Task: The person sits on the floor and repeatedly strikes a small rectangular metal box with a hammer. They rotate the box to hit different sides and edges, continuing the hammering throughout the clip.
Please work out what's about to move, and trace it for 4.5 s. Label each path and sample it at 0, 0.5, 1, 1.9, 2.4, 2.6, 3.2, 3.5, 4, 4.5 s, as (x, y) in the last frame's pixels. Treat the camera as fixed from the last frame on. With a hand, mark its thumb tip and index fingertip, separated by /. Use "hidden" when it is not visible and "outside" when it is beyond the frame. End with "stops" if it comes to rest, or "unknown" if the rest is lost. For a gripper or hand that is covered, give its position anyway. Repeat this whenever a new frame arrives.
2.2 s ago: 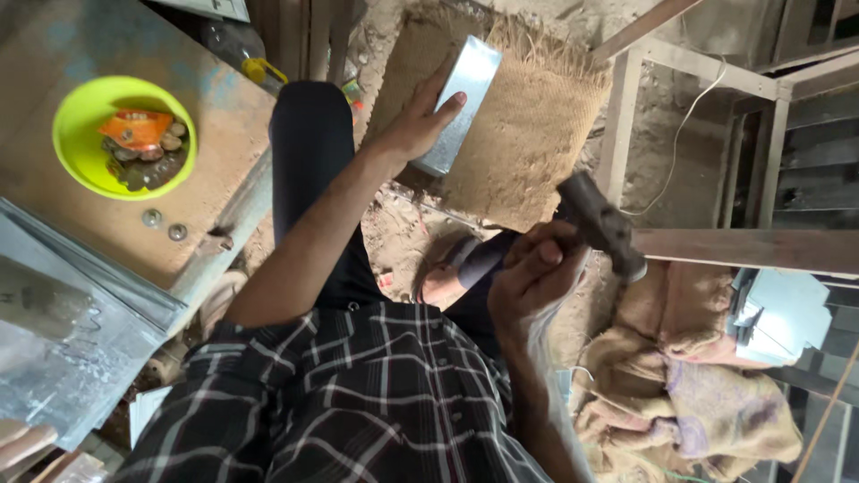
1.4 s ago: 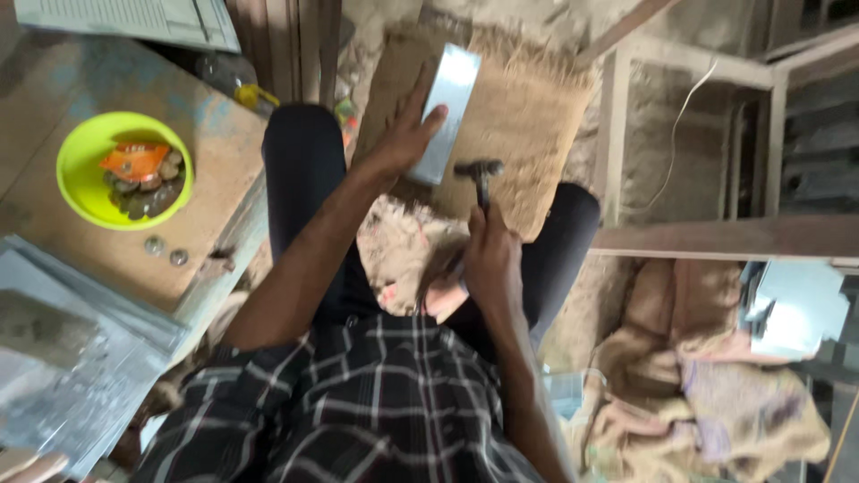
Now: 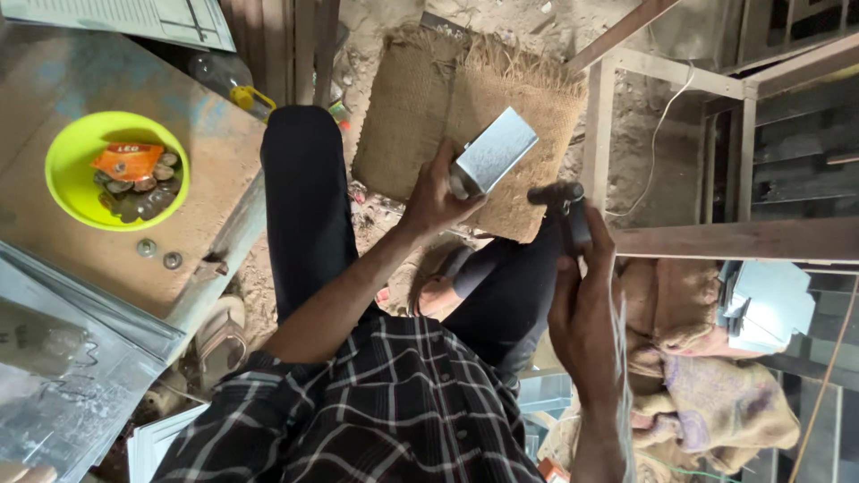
small rectangular metal box: (491, 154) (488, 149) (489, 143) (487, 145) (489, 136) (490, 145) (435, 167) (435, 169) (455, 198) (471, 128)
ball-peen hammer: (558, 196) (496, 181) (508, 160) (472, 144) (470, 178) (511, 235) (579, 203) (547, 156) (553, 228) (561, 226)
left hand: (485, 196)/(464, 156) (482, 194)/(467, 155) (485, 193)/(469, 152) (482, 193)/(471, 146) (481, 193)/(470, 146) (488, 189)/(479, 143) (458, 188)/(455, 144) (457, 187)/(455, 153) (471, 213)/(467, 140) (489, 172)/(443, 89)
right hand: (569, 263)/(588, 213) (529, 241)/(515, 210) (543, 231)/(532, 195) (515, 209)/(501, 159) (504, 241)/(497, 196) (520, 287)/(529, 249) (583, 271)/(593, 230) (553, 227)/(558, 201) (547, 271)/(560, 243) (559, 273)/(557, 269)

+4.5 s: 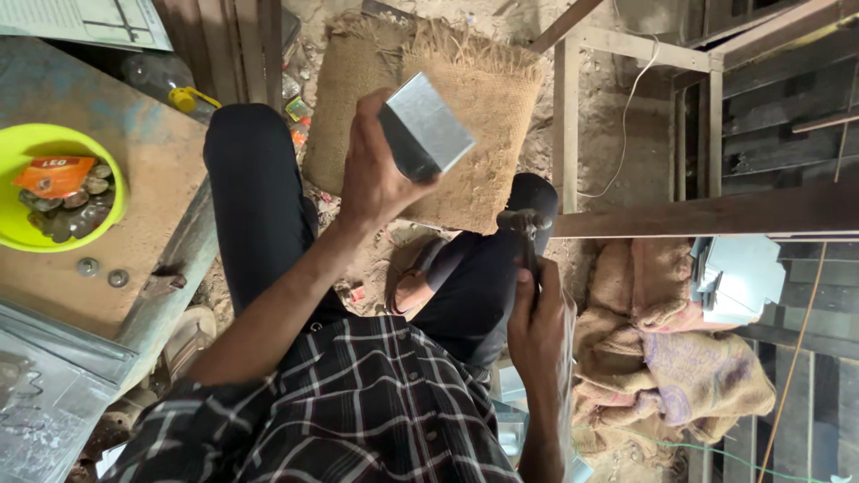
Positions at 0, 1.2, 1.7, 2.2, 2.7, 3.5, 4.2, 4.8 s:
small rectangular metal box: (424, 129) (412, 125) (410, 126) (419, 122) (416, 123) (416, 115) (383, 118) (399, 112)
ball-peen hammer: (523, 221) (470, 126) (459, 133) (590, 139) (679, 152) (524, 166) (523, 234) (412, 157)
left hand: (449, 172)/(389, 92) (434, 173)/(378, 99) (438, 174)/(374, 99) (440, 177)/(373, 100) (439, 179)/(370, 99) (432, 172)/(371, 89) (354, 156)/(357, 36) (348, 103)/(443, 65)
right hand: (525, 270)/(524, 265) (484, 173)/(494, 169) (476, 190)/(486, 186) (517, 196)/(522, 181) (564, 189)/(559, 180) (510, 215)/(508, 214) (525, 284)/(540, 250) (435, 205)/(430, 169)

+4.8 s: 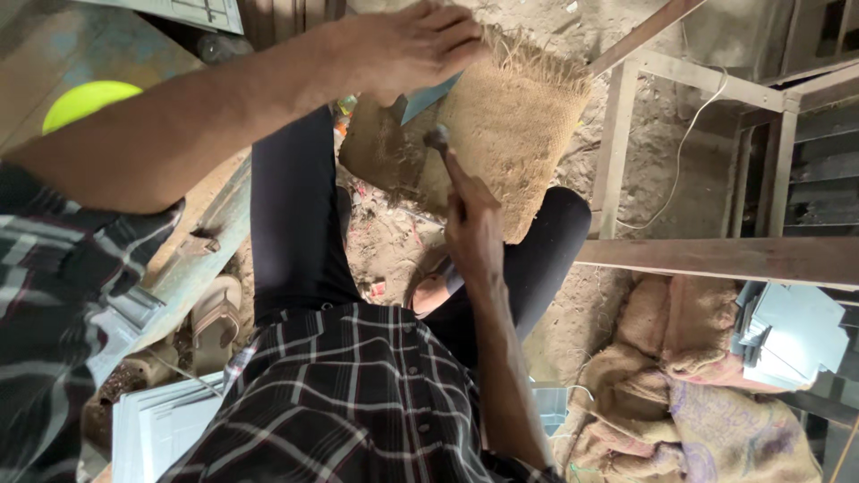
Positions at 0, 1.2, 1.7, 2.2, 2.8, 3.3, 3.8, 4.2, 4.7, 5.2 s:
small rectangular metal box: (429, 91) (421, 86) (401, 108) (430, 116) (422, 107) (439, 102) (484, 161) (469, 142) (473, 164) (454, 140)
ball-peen hammer: (438, 140) (418, 101) (474, 160) (463, 104) (456, 98) (512, 151) (483, 255) (479, 255) (509, 163) (502, 163)
left hand: (380, 79)/(479, 48) (382, 88)/(469, 45) (396, 202)/(404, 149) (454, 70)/(433, 36) (445, 49)/(408, 22) (475, 68)/(400, 42) (514, 226)/(499, 129) (506, 213)/(481, 162) (496, 228)/(464, 108) (477, 175)/(433, 65)
right hand: (454, 191)/(453, 153) (436, 170)/(431, 139) (480, 213)/(488, 178) (468, 147)/(462, 105) (468, 128)/(456, 97) (506, 193)/(508, 170) (489, 207)/(486, 208) (484, 212)/(484, 209) (493, 211)/(489, 209) (494, 205)/(496, 186)

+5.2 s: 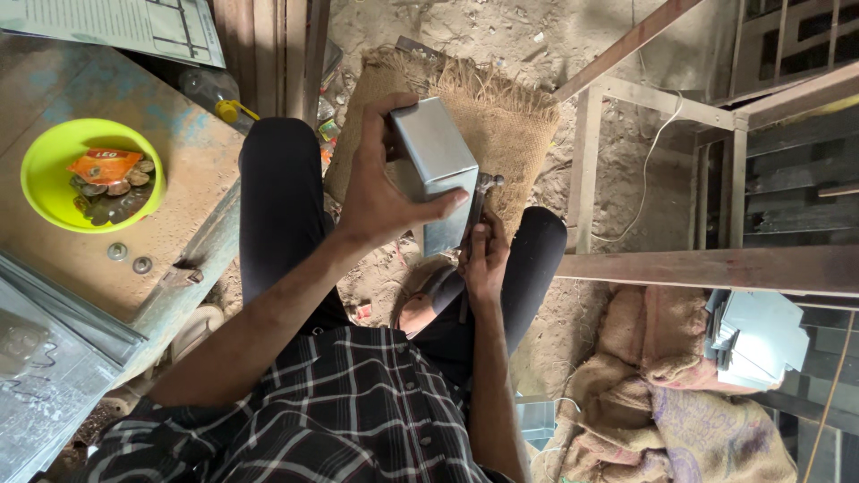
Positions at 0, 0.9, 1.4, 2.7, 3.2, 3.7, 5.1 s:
small rectangular metal box: (438, 168) (421, 139) (421, 139) (434, 160) (436, 170) (428, 169) (423, 166)
ball-peen hammer: (485, 184) (521, 174) (439, 179) (525, 225) (531, 196) (499, 170) (587, 114)
left hand: (461, 199)/(415, 99) (447, 184)/(396, 102) (447, 184)/(396, 99) (443, 207)/(427, 83) (453, 194)/(444, 149) (436, 156)/(440, 143) (434, 155)/(435, 147)
right hand: (479, 224)/(480, 206) (526, 251)/(537, 216) (488, 246)/(470, 204) (519, 274)/(543, 239) (528, 258)/(544, 222) (529, 229)/(534, 196) (577, 206)/(592, 162)

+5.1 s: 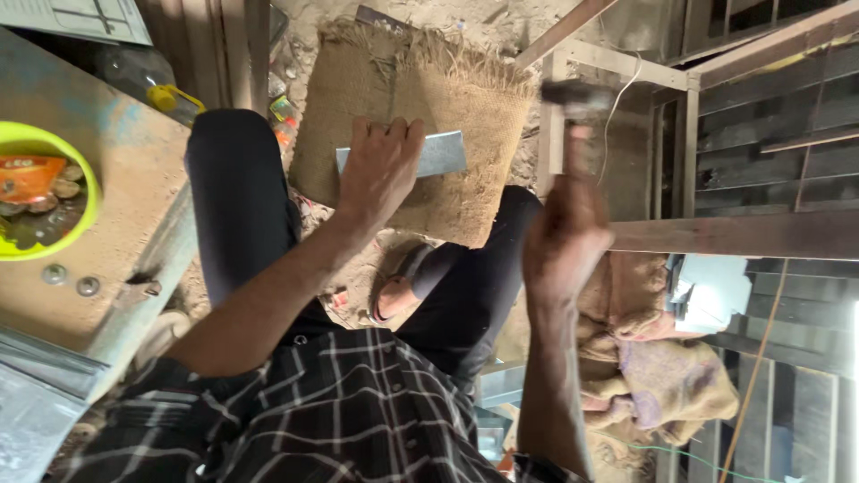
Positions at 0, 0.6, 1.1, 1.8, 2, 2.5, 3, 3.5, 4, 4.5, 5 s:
small rectangular metal box: (401, 157) (407, 159) (401, 153) (409, 158) (416, 162) (430, 187) (411, 145) (399, 150) (400, 145) (403, 160) (405, 155)
ball-peen hammer: (576, 97) (609, 82) (532, 148) (518, 208) (520, 231) (528, 241) (482, 207) (497, 188) (495, 201) (517, 217) (524, 191)
left hand: (412, 144)/(412, 135) (410, 141)/(411, 136) (409, 142)/(410, 134) (430, 170)/(415, 126) (435, 182)/(423, 140) (439, 223)/(426, 133) (438, 180)/(376, 100) (440, 181)/(373, 102) (436, 178)/(375, 102) (426, 143)/(365, 97) (406, 132)/(395, 92)
right hand: (568, 193)/(583, 148) (570, 183)/(592, 141) (533, 231)/(544, 187) (505, 267)/(524, 226) (509, 286)/(531, 249) (513, 295)/(536, 262) (492, 268)/(498, 225) (486, 253)/(494, 212) (509, 269)/(510, 225) (507, 278)/(529, 239) (529, 261)/(542, 222)

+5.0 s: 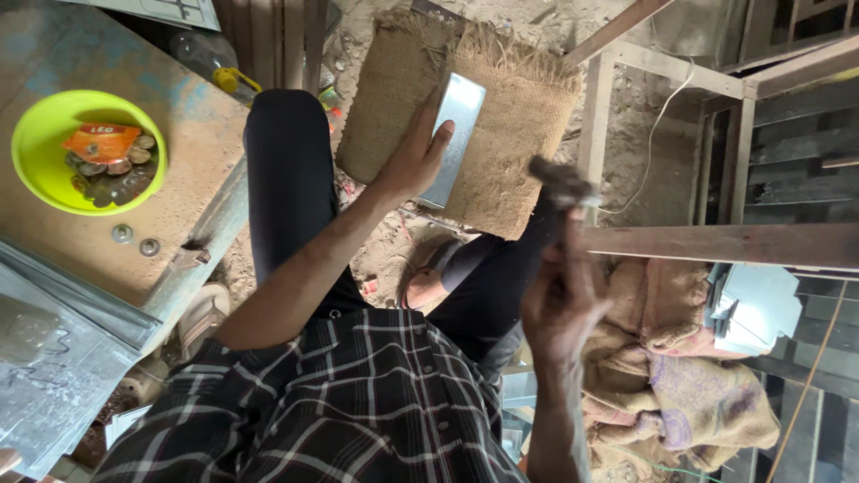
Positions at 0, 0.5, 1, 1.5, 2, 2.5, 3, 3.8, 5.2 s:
small rectangular metal box: (450, 140) (448, 149) (448, 145) (448, 140) (448, 140) (505, 153) (474, 141) (476, 133) (477, 143)
ball-peen hammer: (565, 185) (533, 183) (555, 194) (545, 211) (523, 215) (560, 249) (519, 183) (455, 134) (634, 29)
left hand: (448, 122)/(440, 83) (444, 127)/(434, 89) (445, 126)/(426, 90) (341, 339)/(346, 325) (386, 167)/(440, 146) (479, 183)/(474, 139) (478, 181)/(472, 137) (479, 184)/(480, 136) (471, 193)/(471, 152)
right hand: (564, 257)/(582, 218) (526, 241)/(537, 193) (547, 257)/(568, 218) (533, 265)/(555, 227) (521, 270)/(538, 234) (545, 300)/(568, 266) (547, 262)/(544, 215) (509, 206)/(484, 151) (599, 156)/(612, 85)

